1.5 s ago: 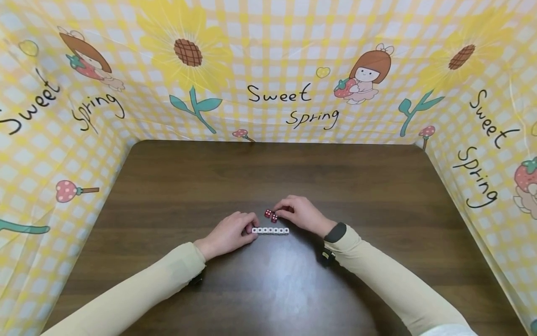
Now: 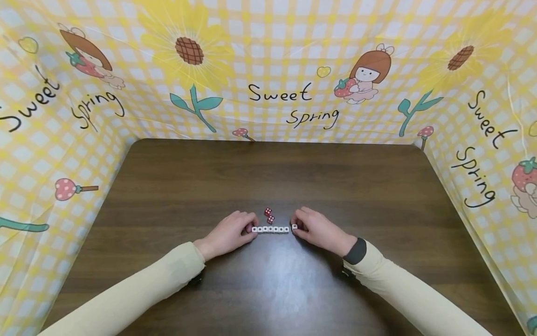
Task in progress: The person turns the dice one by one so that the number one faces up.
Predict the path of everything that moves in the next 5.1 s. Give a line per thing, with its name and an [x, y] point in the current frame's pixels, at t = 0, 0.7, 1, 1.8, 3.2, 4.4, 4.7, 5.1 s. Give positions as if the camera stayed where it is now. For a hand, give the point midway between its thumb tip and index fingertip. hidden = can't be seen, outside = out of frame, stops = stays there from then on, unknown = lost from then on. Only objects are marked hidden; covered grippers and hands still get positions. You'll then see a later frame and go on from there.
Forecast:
red die: [268, 212] [268, 212] [268, 212] [268, 212] [263, 205] [251, 225] stops
left hand: [249, 231] [251, 230] [251, 230] [251, 211] [258, 206] [241, 227] stops

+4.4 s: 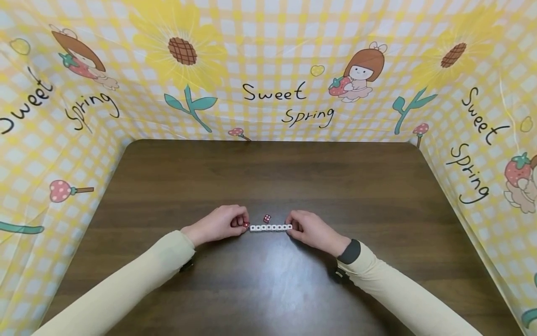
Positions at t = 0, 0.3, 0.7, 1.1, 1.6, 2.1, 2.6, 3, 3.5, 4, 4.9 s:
white die: [289, 227] [289, 227] [289, 227] [289, 227] [289, 227] [289, 227] [289, 227] [289, 227] [289, 227] [292, 225] [295, 211]
red die: [247, 225] [247, 227] [247, 228] [246, 228] [247, 228] [247, 227] [246, 228] [247, 227] [248, 227] [249, 225] [253, 211]
red die: [267, 218] [267, 218] [267, 218] [267, 218] [268, 214] [288, 211] [295, 215] [301, 219] [296, 227] [297, 224] [300, 210]
row of white dice: [268, 228] [268, 228] [268, 228] [268, 228] [268, 228] [268, 228] [268, 228] [268, 228] [268, 228] [270, 226] [274, 211]
left hand: [238, 227] [238, 228] [238, 229] [239, 229] [238, 229] [238, 229] [238, 229] [238, 229] [239, 229] [240, 227] [247, 212]
right hand: [278, 228] [278, 228] [277, 227] [267, 218] [260, 216] [279, 212] [287, 215] [292, 221] [287, 228] [288, 227] [290, 212]

